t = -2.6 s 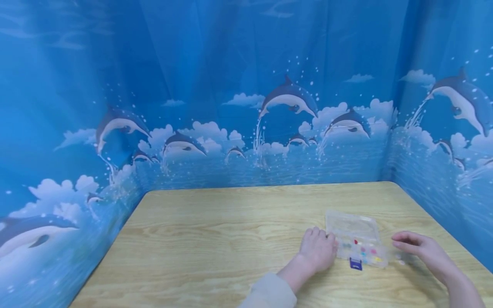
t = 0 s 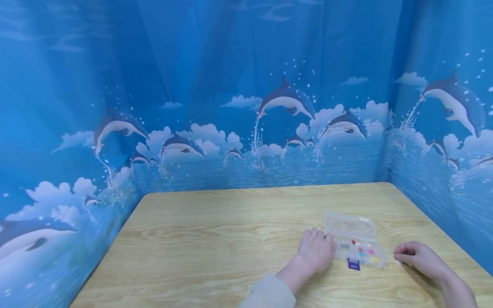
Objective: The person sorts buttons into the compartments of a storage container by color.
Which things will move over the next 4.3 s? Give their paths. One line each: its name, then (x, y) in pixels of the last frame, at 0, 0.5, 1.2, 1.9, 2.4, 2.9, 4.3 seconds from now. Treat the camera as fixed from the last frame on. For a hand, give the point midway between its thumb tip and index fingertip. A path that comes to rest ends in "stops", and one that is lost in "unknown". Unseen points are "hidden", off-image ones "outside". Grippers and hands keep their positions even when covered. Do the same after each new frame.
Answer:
small pale button: (394, 256) (395, 256) (396, 257) (400, 251) (396, 244) (389, 238) (364, 236)
right hand: (394, 256) (394, 257) (398, 252) (401, 248) (398, 243) (391, 239) (363, 236)

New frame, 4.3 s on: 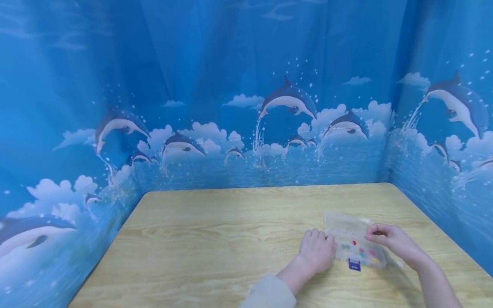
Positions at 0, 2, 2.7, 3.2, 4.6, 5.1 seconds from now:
small pale button: (366, 237) (350, 246) hidden hidden hidden hidden
right hand: (365, 236) (350, 246) (363, 239) (373, 237) unknown

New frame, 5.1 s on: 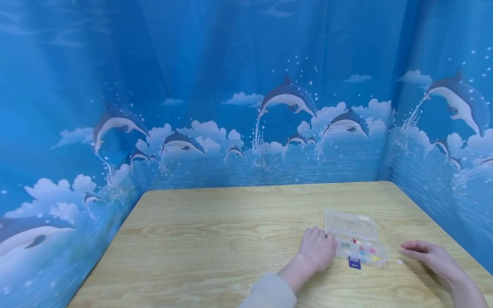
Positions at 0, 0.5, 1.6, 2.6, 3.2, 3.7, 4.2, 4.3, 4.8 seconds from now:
small white button: (400, 262) (400, 262) (398, 261) (400, 259) (398, 248) (392, 241) (379, 238) (377, 238) (367, 243)
right hand: (402, 248) (399, 257) (398, 260) (400, 257) (398, 246) (394, 242) (380, 239) (377, 240) (368, 242)

